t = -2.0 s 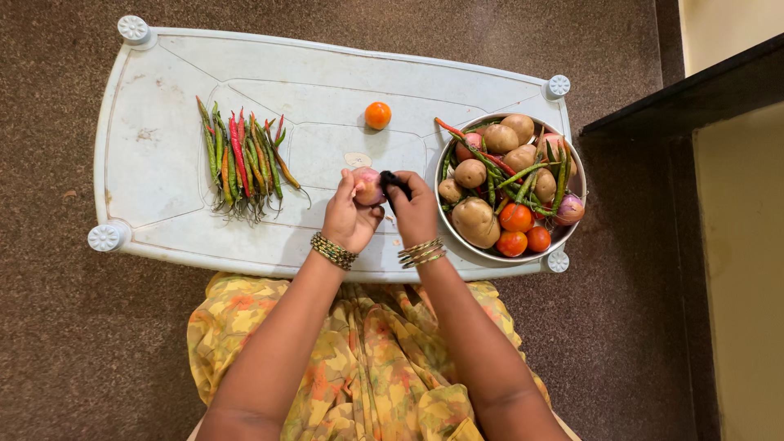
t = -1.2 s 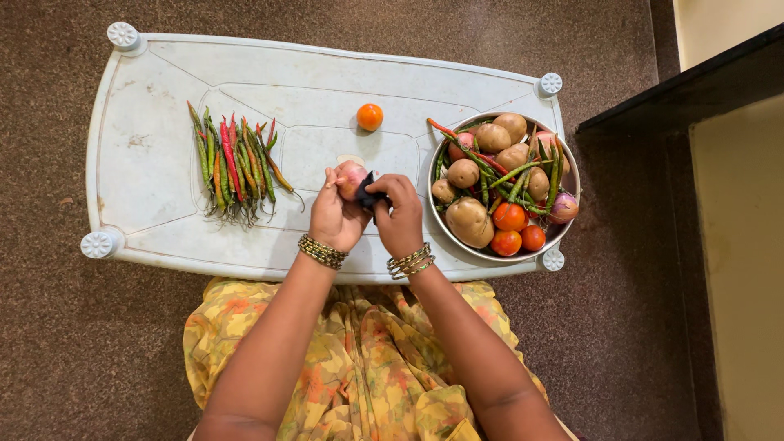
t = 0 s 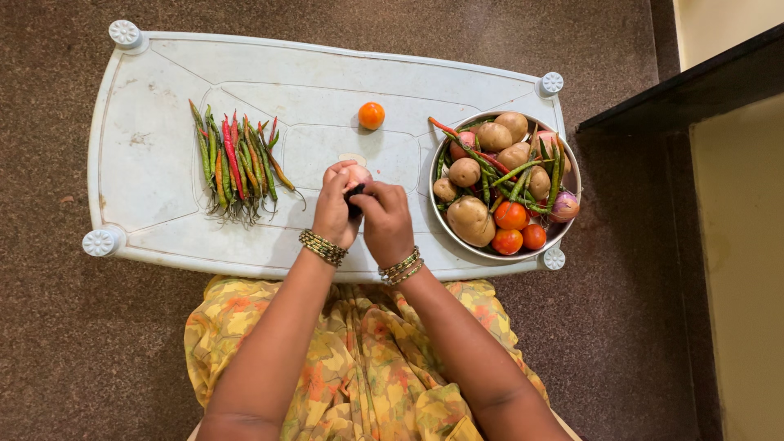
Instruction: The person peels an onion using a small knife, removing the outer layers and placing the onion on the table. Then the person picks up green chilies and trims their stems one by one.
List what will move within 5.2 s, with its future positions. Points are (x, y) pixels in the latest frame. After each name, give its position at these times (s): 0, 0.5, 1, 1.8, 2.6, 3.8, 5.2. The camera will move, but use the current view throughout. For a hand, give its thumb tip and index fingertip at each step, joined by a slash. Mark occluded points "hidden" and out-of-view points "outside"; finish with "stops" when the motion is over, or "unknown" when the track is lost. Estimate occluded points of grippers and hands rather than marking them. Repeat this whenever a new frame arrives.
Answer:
pink onion: (355, 178) (379, 192) (352, 174) (379, 189) (376, 193) (383, 191) (350, 173)
small black cloth: (354, 198) (393, 178) (361, 191) (394, 181) (391, 184) (393, 172) (361, 184)
left hand: (343, 170)/(351, 165) (371, 180)/(374, 173) (310, 165)/(354, 167) (363, 175)/(376, 170) (370, 180)/(378, 172) (378, 188)/(382, 173) (336, 165)/(347, 163)
right hand: (364, 205)/(356, 197) (406, 184)/(397, 171) (378, 201)/(368, 189) (394, 178)/(393, 169) (399, 184)/(389, 173) (399, 171)/(398, 168) (369, 195)/(368, 185)

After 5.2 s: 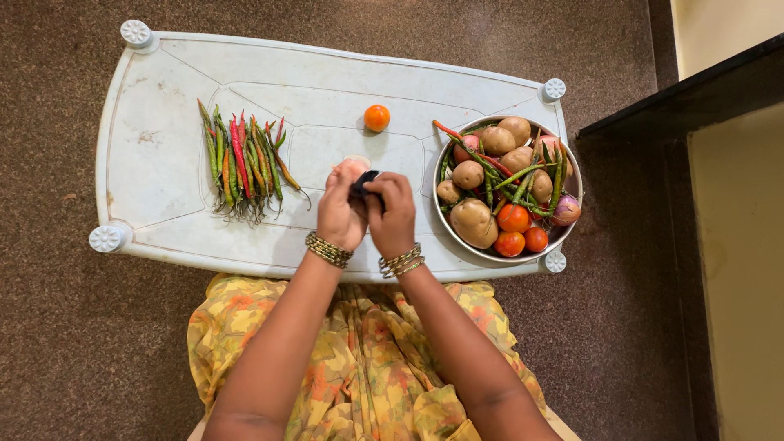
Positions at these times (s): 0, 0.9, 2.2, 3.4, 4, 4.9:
pink onion: (353, 174) (374, 185) (367, 182) (366, 174) (390, 192) (368, 183)
small black cloth: (364, 185) (391, 178) (382, 174) (365, 189) (401, 179) (387, 186)
left hand: (339, 166)/(350, 164) (360, 174)/(368, 163) (363, 172)/(361, 157) (350, 168)/(358, 164) (378, 180)/(386, 172) (350, 169)/(368, 172)
right hand: (372, 196)/(371, 186) (395, 179)/(390, 171) (388, 183)/(387, 175) (369, 201)/(366, 194) (405, 178)/(401, 173) (395, 189)/(394, 181)

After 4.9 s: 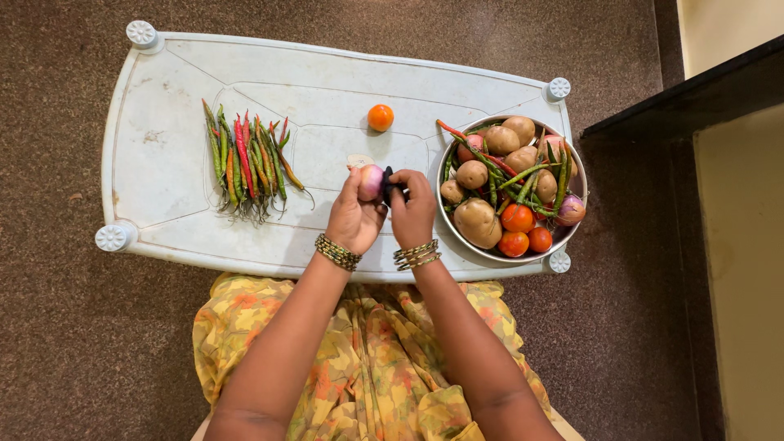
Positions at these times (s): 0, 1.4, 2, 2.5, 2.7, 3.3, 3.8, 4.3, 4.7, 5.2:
pink onion: (370, 183) (378, 186) (368, 172) (394, 190) (386, 186) (371, 178) (365, 186) (364, 183) (385, 191) (366, 178)
small black cloth: (388, 185) (391, 176) (368, 184) (401, 173) (398, 172) (385, 176) (383, 179) (373, 186) (399, 185) (363, 191)
left hand: (352, 169)/(370, 172) (378, 180)/(379, 163) (353, 169)/(358, 157) (387, 184)/(391, 165) (376, 176)/(375, 166) (365, 173)/(372, 163) (344, 170)/(364, 170) (344, 169)/(362, 164) (370, 179)/(373, 168) (347, 167)/(359, 161)
right hand: (397, 188)/(395, 181) (403, 183)/(395, 175) (377, 200)/(368, 191) (413, 179)/(406, 172) (409, 181)/(402, 174) (393, 193)/(383, 182) (388, 189)/(387, 183) (382, 198)/(376, 190) (403, 183)/(399, 174) (366, 209)/(360, 198)

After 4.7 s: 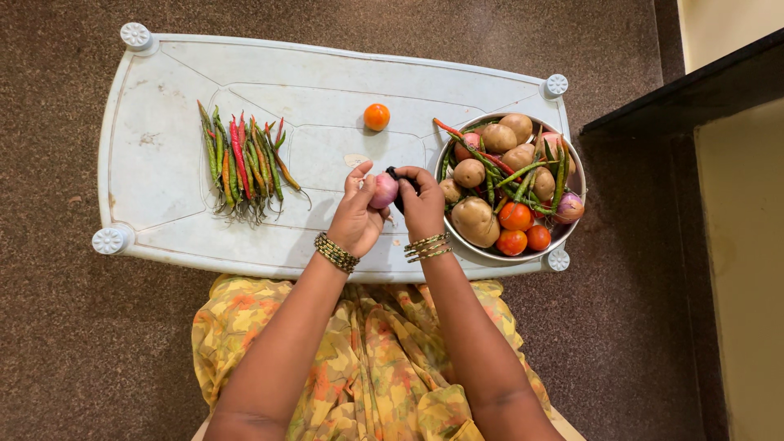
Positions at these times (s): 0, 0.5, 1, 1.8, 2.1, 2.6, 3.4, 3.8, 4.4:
pink onion: (382, 190) (363, 177) (379, 192) (363, 172) (375, 184) (362, 174) (385, 192) (378, 190) (358, 185)
small black cloth: (396, 184) (359, 190) (390, 177) (366, 182) (387, 172) (374, 177) (391, 175) (385, 174) (374, 186)
left hand: (366, 178)/(369, 167) (343, 166)/(355, 160) (353, 174)/(377, 168) (348, 169)/(355, 160) (363, 175)/(367, 163) (354, 171)/(362, 164) (366, 174)/(383, 168) (370, 175)/(372, 175) (339, 173)/(364, 171)
right hand: (400, 181)/(396, 173) (362, 208)/(356, 197) (400, 180)/(394, 174) (374, 198)/(365, 187) (396, 180)/(391, 172) (383, 191)/(375, 181) (403, 178)/(396, 172) (398, 181)/(391, 173) (383, 197)/(378, 187)

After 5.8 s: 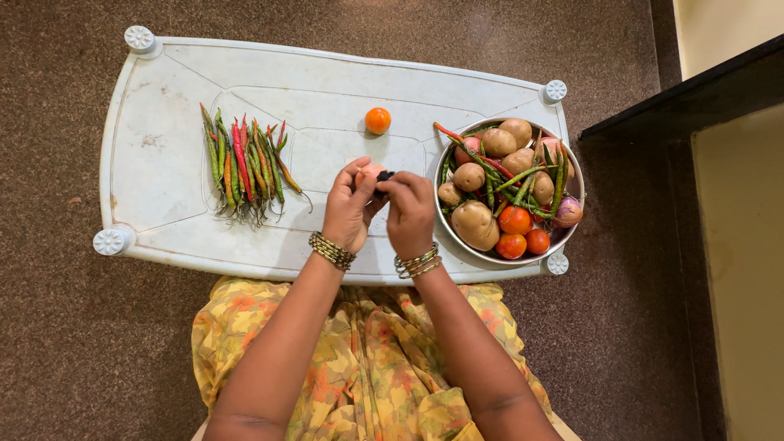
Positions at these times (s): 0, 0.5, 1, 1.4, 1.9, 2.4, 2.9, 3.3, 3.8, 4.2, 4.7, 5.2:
pink onion: (371, 179) (378, 187) (372, 179) (392, 193) (374, 175) (389, 190) (383, 194) (364, 182) (390, 198) (371, 186) stops
small black cloth: (383, 179) (393, 177) (388, 180) (402, 181) (381, 183) (397, 178) (395, 185) (361, 196) (404, 188) (390, 182) (393, 180) (407, 188)
left hand: (368, 175)/(366, 160) (378, 184)/(373, 167) (368, 177)/(372, 168) (401, 204)/(390, 174) (363, 174)/(369, 160) (390, 192)/(387, 168) (380, 189)/(382, 181) (340, 176)/(374, 177) (378, 188)/(391, 175) (357, 181)/(369, 172) (372, 185)/(370, 168) (371, 188)/(368, 168)
right hand: (394, 193)/(384, 185) (402, 186)/(396, 177) (394, 191)/(389, 181) (412, 180)/(402, 174) (386, 197)/(380, 188) (406, 185)/(398, 175) (402, 187)/(398, 178) (366, 210)/(361, 203) (405, 185)/(401, 178) (395, 189)/(392, 178) (402, 187)/(397, 179) (417, 182)/(416, 173)

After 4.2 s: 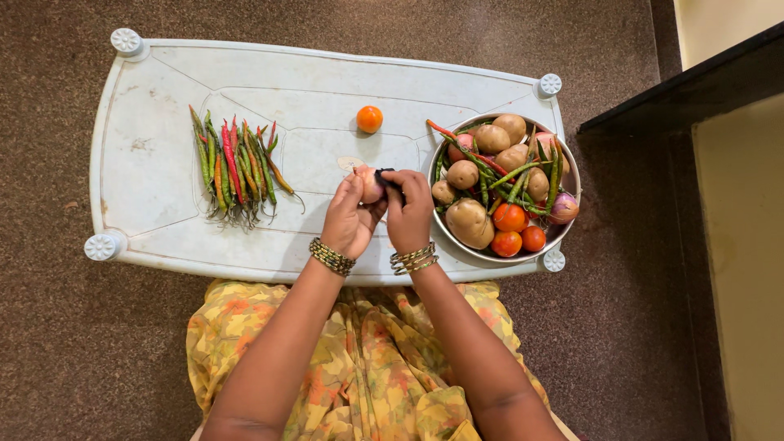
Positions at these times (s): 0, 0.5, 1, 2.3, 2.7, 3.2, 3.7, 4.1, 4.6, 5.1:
pink onion: (368, 185) (372, 186) (370, 188) (358, 204) (363, 209) (365, 205) (377, 225) (370, 215) (364, 195) (381, 197)
small black cloth: (386, 180) (388, 179) (404, 186) (392, 176) (383, 186) (381, 186) (402, 184) (389, 190) (400, 201) (399, 187)
left hand: (353, 180)/(365, 171) (368, 184)/(366, 166) (367, 187)/(364, 167) (351, 176)/(364, 190) (365, 182)/(366, 192) (358, 179)/(368, 188) (387, 207)/(388, 213) (370, 191)/(377, 196) (357, 192)/(357, 175) (375, 189)/(374, 183)
right hand: (391, 187)/(387, 177) (398, 185)/(393, 178) (413, 180)/(413, 171) (408, 181)/(405, 170) (405, 185)/(400, 174) (390, 201)/(396, 194) (419, 179)/(421, 175) (388, 202)/(390, 187) (406, 203)/(397, 197) (405, 191)/(396, 176)

